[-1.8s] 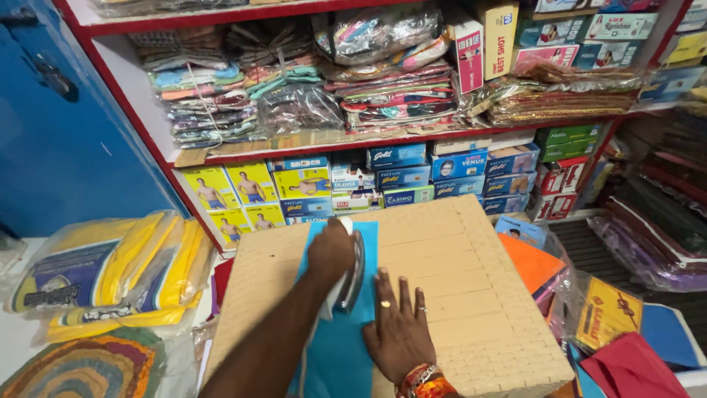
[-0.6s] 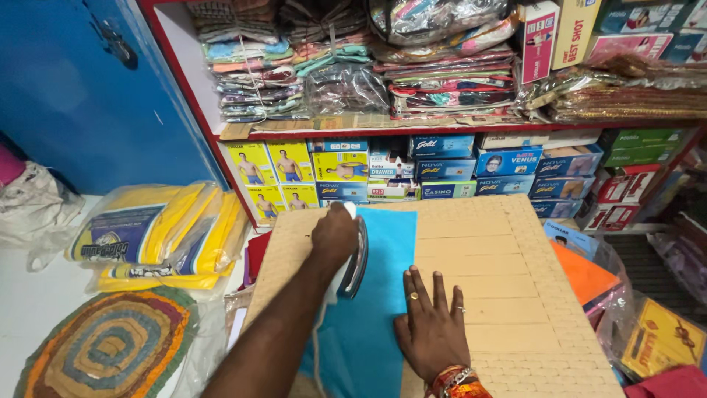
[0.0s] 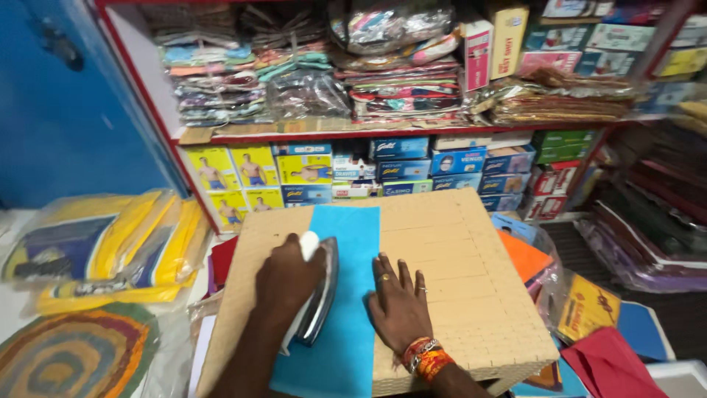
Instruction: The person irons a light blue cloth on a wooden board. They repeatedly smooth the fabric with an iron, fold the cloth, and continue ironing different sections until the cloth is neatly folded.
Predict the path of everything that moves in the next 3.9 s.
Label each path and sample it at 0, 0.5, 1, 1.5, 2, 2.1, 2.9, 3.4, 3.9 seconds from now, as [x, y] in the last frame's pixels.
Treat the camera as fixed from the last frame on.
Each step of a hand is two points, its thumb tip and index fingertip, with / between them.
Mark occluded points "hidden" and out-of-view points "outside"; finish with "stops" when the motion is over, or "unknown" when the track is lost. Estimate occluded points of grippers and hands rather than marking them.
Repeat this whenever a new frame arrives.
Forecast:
white clothes iron: [315, 290] [311, 273] [313, 267] [322, 267] [296, 267] [301, 270] [323, 291] [321, 287] [258, 269]
left hand: [321, 251]/[302, 254] [315, 236]/[291, 242] [316, 231]/[289, 237] [324, 231]/[299, 240] [297, 233]/[275, 235] [304, 235]/[282, 233] [333, 255]/[314, 256] [335, 252]/[318, 252] [264, 223]/[251, 237]
right hand: [368, 293]/[380, 262] [400, 294]/[405, 294] [451, 309]/[457, 315] [449, 302]/[454, 312] [346, 282]/[355, 291] [336, 278]/[345, 287] [368, 294]/[373, 263] [368, 295]/[373, 262] [363, 287]/[376, 258]

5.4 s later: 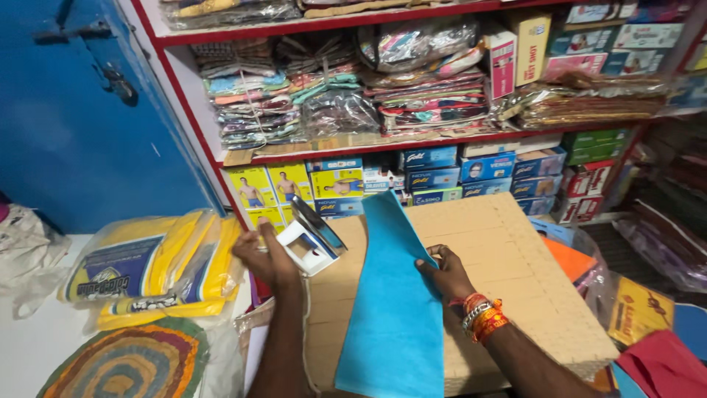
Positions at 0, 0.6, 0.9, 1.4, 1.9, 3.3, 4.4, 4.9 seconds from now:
light blue cloth: [395, 301] [441, 321] [462, 328] [453, 309] [448, 284] [417, 285] [402, 284] [407, 292]
left hand: [265, 222]/[256, 233] [393, 279]/[414, 226] [421, 246]/[420, 238] [442, 255]/[446, 243] [440, 347]/[444, 322] [390, 286]/[380, 267] [361, 260]/[328, 233] [293, 237]/[289, 233]
right hand: [418, 261]/[422, 255] [461, 274]/[460, 260] [458, 284]/[456, 267] [467, 263]/[461, 257] [478, 249]/[470, 231] [443, 287]/[458, 253] [413, 293]/[424, 260] [411, 291]/[424, 258]

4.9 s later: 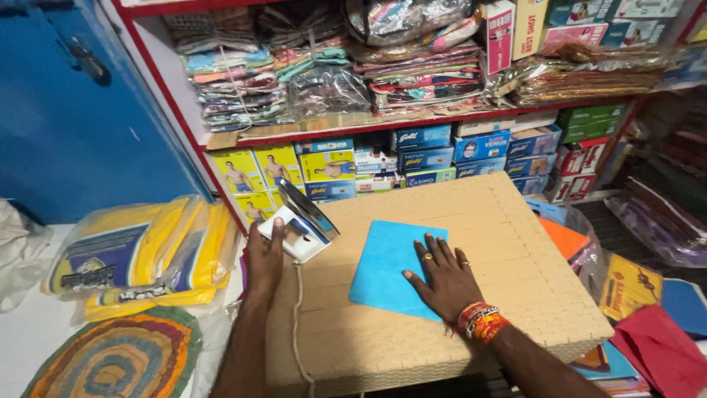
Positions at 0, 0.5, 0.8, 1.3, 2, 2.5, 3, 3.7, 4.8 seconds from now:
white clothes iron: [300, 222] [362, 235] [385, 269] [384, 273] [381, 259] [386, 260] [393, 263] [398, 280] [422, 300]
left hand: [284, 221]/[279, 217] [363, 208]/[341, 198] [398, 232]/[375, 230] [391, 232]/[372, 233] [389, 219]/[368, 218] [395, 222]/[374, 219] [406, 223]/[382, 222] [414, 242]/[387, 239] [435, 263]/[411, 259]
right hand: [406, 275]/[420, 241] [423, 269]/[435, 234] [420, 269]/[437, 235] [418, 271]/[435, 237] [418, 270]/[436, 238] [422, 266]/[434, 235] [434, 262]/[444, 236] [443, 267]/[447, 243] [463, 262]/[472, 229]

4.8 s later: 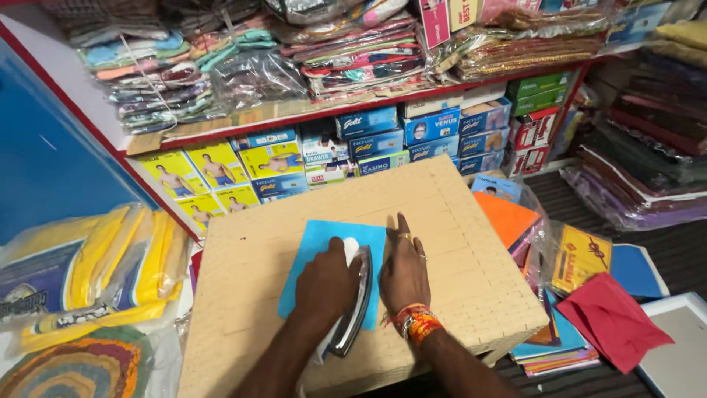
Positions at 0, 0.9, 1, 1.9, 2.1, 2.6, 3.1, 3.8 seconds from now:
white clothes iron: [349, 301] [365, 271] [359, 293] [331, 267] [333, 288] [317, 292] [314, 297] [338, 281]
left hand: [361, 259]/[338, 257] [379, 228]/[356, 228] [370, 249]/[346, 246] [335, 221]/[315, 224] [341, 246]/[319, 244] [326, 248]/[304, 251] [320, 248]/[298, 250] [347, 238]/[325, 239]
right hand: [391, 254]/[397, 219] [409, 250]/[413, 216] [409, 253]/[410, 217] [381, 259]/[375, 237] [368, 255]/[373, 238] [368, 254]/[372, 236] [369, 256]/[371, 236] [392, 273]/[389, 226]

